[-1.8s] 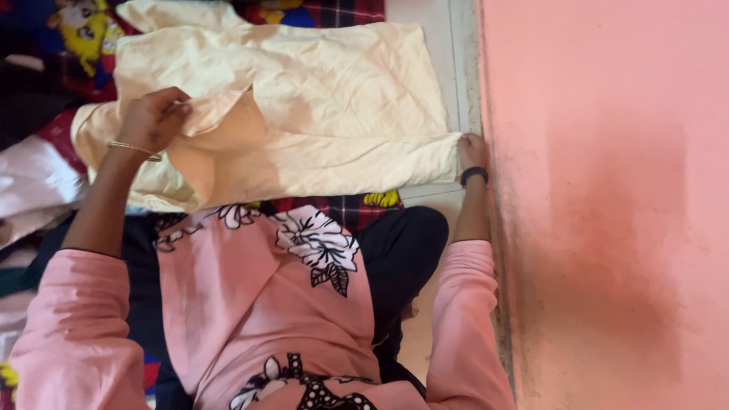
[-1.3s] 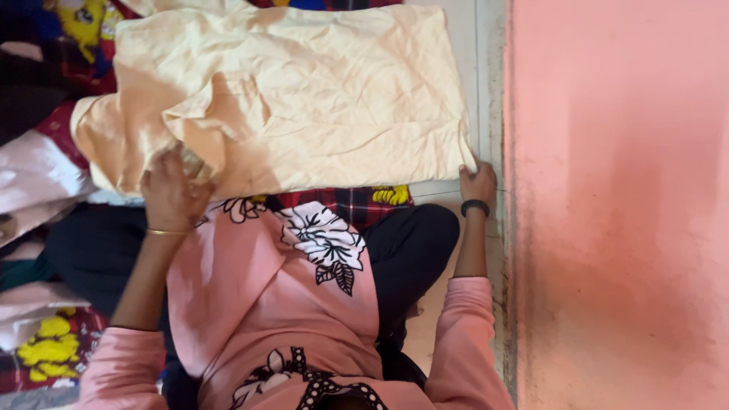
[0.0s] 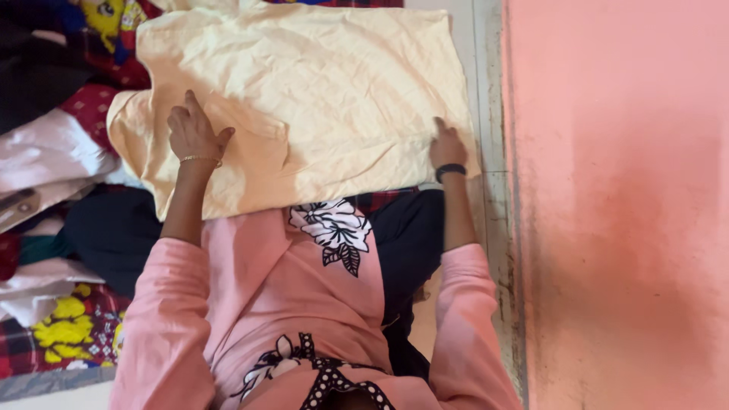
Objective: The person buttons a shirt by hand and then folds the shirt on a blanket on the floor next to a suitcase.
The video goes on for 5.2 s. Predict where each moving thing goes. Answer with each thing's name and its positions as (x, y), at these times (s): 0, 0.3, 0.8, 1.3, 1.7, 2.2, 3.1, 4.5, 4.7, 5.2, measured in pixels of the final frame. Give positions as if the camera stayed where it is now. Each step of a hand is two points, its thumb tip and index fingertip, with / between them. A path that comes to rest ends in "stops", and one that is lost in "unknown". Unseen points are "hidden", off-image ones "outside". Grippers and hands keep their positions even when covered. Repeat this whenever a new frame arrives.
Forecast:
left hand: (231, 129)/(192, 93) (194, 117)/(179, 120) (279, 189)/(270, 149) (227, 201)/(195, 171) (197, 180)/(181, 168) (200, 182)/(175, 161) (198, 151)/(201, 154) (121, 139)/(98, 133) (176, 147)/(125, 128) (150, 111)/(109, 92)
right hand: (436, 142)/(437, 122) (430, 144)/(429, 140) (324, 174)/(332, 142) (348, 156)/(366, 132) (278, 133)/(282, 104) (259, 130)/(257, 118) (282, 177)/(268, 168) (284, 176)/(292, 143) stops

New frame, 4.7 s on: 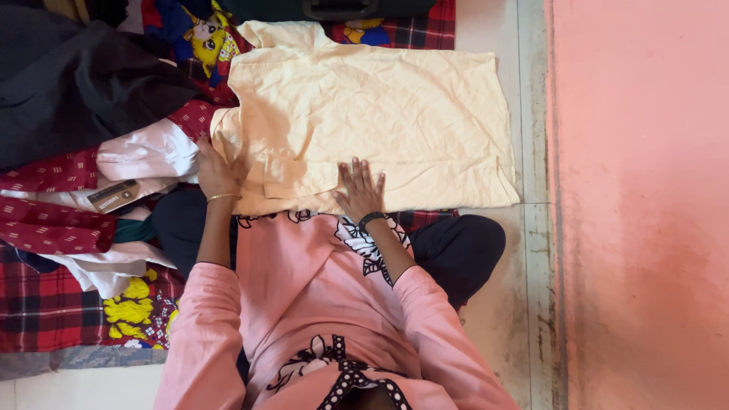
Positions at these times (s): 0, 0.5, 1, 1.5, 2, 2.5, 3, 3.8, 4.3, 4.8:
pale yellow shirt: (364, 130) (370, 131) (366, 131) (359, 126) (359, 134) (374, 137) (359, 145) (368, 141) (368, 144) (373, 150)
left hand: (244, 159)/(204, 140) (228, 126)/(198, 108) (210, 112)/(202, 102) (319, 200)/(313, 162) (314, 191)/(311, 164) (266, 51)/(240, 22) (269, 45)/(262, 36) (264, 135)/(266, 127) (263, 136)/(262, 121) (273, 164)/(273, 159)
right hand: (334, 193)/(344, 164) (337, 194)/(347, 165) (336, 194)/(346, 165) (379, 189)/(382, 158) (452, 154)/(479, 143) (483, 81)/(481, 62) (478, 87)/(476, 82) (479, 118)/(479, 106) (482, 122)/(482, 110) (503, 119)/(487, 117)

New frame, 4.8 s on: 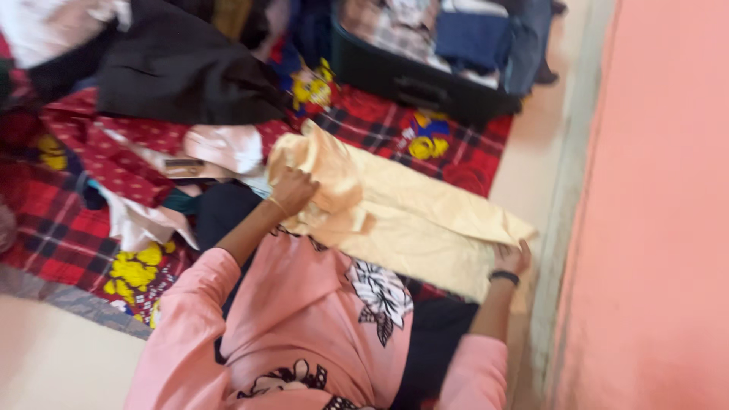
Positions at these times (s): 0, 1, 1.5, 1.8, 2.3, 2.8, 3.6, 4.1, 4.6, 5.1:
pale yellow shirt: (401, 214) (398, 213) (400, 220) (397, 218) (398, 222) (392, 216) (397, 215) (386, 214) (392, 218) (396, 213)
left hand: (310, 192)/(313, 188) (320, 199)/(315, 191) (327, 196)/(313, 191) (321, 188)/(307, 186) (316, 206)/(300, 203) (319, 205)/(310, 197) (317, 204)/(319, 193) (301, 187)/(297, 181) (313, 179)/(305, 171) (309, 144)/(304, 128)
right hand: (527, 233)/(513, 226) (505, 243)/(516, 232) (509, 247)/(525, 239) (512, 254)/(526, 244) (511, 256)/(525, 246) (426, 224)/(444, 205) (362, 207)/(359, 195) (361, 212)/(363, 204) (362, 199)/(367, 190) (323, 200)/(334, 176)

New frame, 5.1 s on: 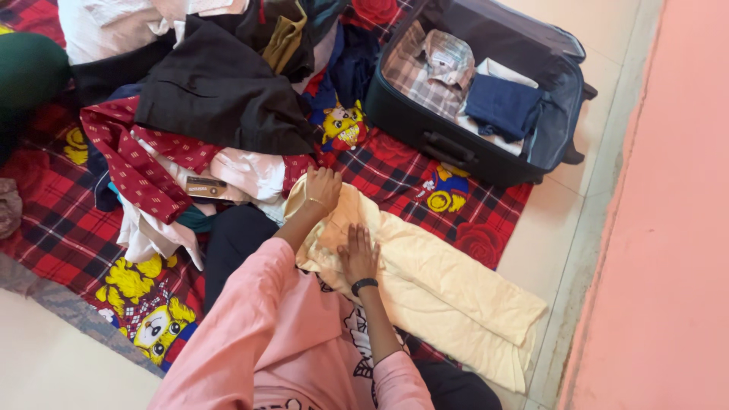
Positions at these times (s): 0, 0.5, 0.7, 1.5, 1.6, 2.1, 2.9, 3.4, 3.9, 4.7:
left hand: (336, 191)/(335, 177) (341, 262)/(358, 234) (336, 258)/(341, 221) (366, 283)/(358, 235) stops
right hand: (339, 247)/(354, 226) (343, 256)/(358, 233) (387, 264)/(410, 247) (444, 283)/(461, 264) (475, 292)/(498, 276) (410, 284)/(426, 261) (392, 304)/(405, 276) (510, 313)/(536, 314) (523, 326)/(544, 339) (526, 321)/(539, 336)

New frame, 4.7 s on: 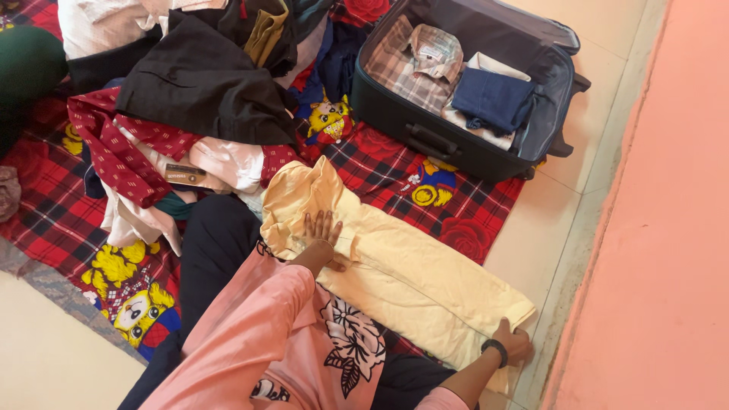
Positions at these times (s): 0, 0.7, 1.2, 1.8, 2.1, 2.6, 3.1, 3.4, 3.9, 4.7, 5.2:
pale yellow shirt: (394, 268) (392, 266) (352, 251) (344, 247) (344, 243) (370, 250) (380, 261) stops
left hand: (345, 270)/(338, 222) (348, 269)/(342, 222) (340, 275)/(336, 227) (335, 264)/(338, 230) (321, 262)/(332, 224) (355, 268)/(357, 232) (363, 277)/(369, 247) stops
right hand: (505, 310)/(517, 326) (513, 310)/(527, 318) (431, 269)/(446, 264) (368, 244)/(378, 236) (424, 267)/(439, 271) (451, 280)/(459, 283) (420, 273)/(447, 264) (415, 269)/(440, 260) (396, 253)/(420, 240) (368, 268)/(394, 256) (413, 286)/(444, 290)

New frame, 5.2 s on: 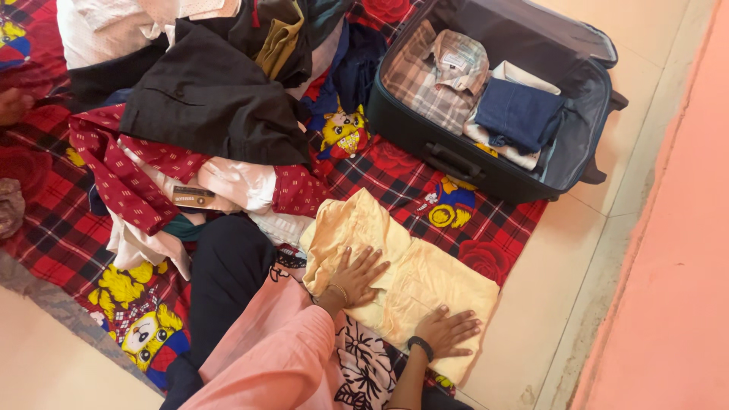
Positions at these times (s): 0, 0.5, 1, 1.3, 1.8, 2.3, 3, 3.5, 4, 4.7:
pale yellow shirt: (399, 280) (399, 279) (400, 279) (401, 280) (399, 281) (400, 279) (394, 279) (393, 279) (367, 252) (367, 241)
left hand: (377, 291)/(387, 261) (378, 292)/(388, 262) (378, 293)/(389, 263) (379, 293)/(389, 263) (379, 293)/(388, 263) (375, 292)/(385, 262) (348, 300)/(357, 273) (352, 283)/(353, 265) (334, 244)/(351, 251) (332, 240)/(334, 229)
right hand: (434, 304)/(467, 309) (462, 306)/(493, 315) (460, 287)/(488, 282) (427, 274)/(455, 265) (402, 288)/(429, 276) (427, 318)/(439, 305) (462, 338)/(476, 347) (465, 319)/(477, 322) (376, 254)/(381, 246) (370, 259)/(393, 242)

